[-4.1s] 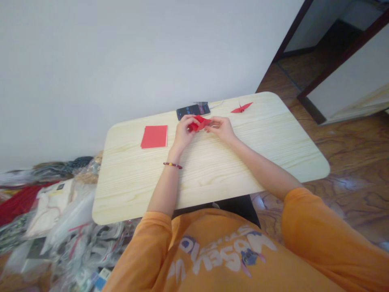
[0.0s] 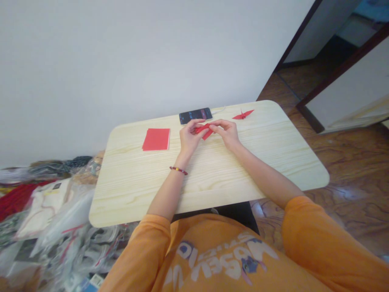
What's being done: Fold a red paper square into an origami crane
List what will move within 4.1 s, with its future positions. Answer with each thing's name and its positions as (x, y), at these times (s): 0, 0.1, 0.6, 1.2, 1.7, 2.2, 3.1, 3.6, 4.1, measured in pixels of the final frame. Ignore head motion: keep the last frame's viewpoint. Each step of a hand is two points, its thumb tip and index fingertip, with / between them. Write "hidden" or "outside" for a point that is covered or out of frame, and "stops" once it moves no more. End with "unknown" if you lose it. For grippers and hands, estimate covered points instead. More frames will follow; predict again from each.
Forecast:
right hand: (209, 126)/(208, 125) (209, 127)/(208, 126) (209, 127)/(210, 127) (207, 130)/(209, 129) (204, 134)/(206, 133) (202, 137)/(206, 137) (203, 138)/(208, 138) (209, 127)/(209, 125) (210, 126)/(212, 127)

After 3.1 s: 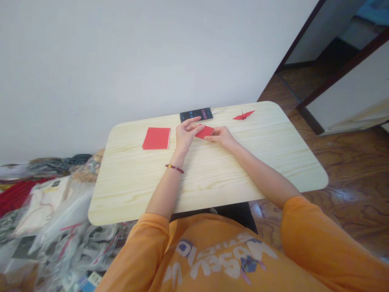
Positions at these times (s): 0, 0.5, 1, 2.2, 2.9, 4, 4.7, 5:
partly folded red origami paper: (205, 131) (210, 126) (211, 129) (207, 132) (203, 128) (203, 132) (211, 125) (209, 128)
left hand: (205, 126)/(200, 118) (209, 130)/(204, 123) (210, 131)/(206, 126) (207, 135)/(203, 126) (200, 129)/(195, 123) (202, 132)/(198, 125) (197, 130)/(194, 124) (204, 130)/(199, 124)
right hand: (203, 138)/(208, 138) (210, 127)/(209, 125) (210, 126)/(212, 127) (211, 127)/(215, 130) (209, 127)/(212, 129) (208, 127)/(210, 130) (212, 123)/(213, 126) (209, 127)/(210, 129)

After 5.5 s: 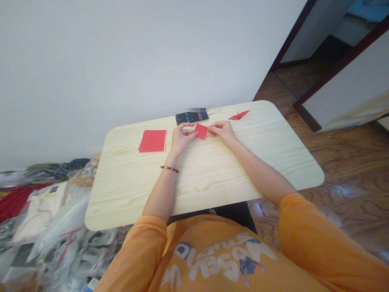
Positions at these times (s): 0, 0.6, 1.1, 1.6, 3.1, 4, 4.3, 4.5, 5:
left hand: (198, 133)/(194, 126) (200, 132)/(198, 127) (202, 130)/(199, 128) (196, 127)/(196, 127) (202, 132)/(202, 130) (200, 129)/(201, 130) (197, 127)/(199, 130) stops
right hand: (206, 127)/(208, 129) (206, 124)/(208, 126) (205, 129)/(202, 119) (204, 131)/(198, 120) (204, 131)/(203, 129) (206, 132)/(203, 135) (201, 134)/(200, 135) (201, 131)/(201, 132) (202, 131)/(206, 126)

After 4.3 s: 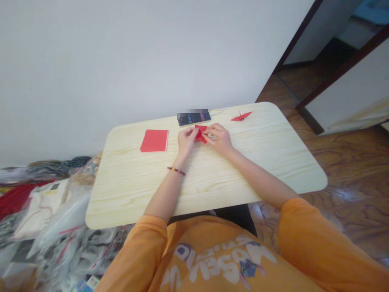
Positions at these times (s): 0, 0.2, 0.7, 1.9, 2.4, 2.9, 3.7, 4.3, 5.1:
right hand: (203, 134)/(202, 136) (203, 132)/(204, 133) (204, 132)/(208, 127) (203, 137)/(205, 135) (202, 138)/(204, 136) (202, 139)/(204, 138) (201, 141)/(203, 139) stops

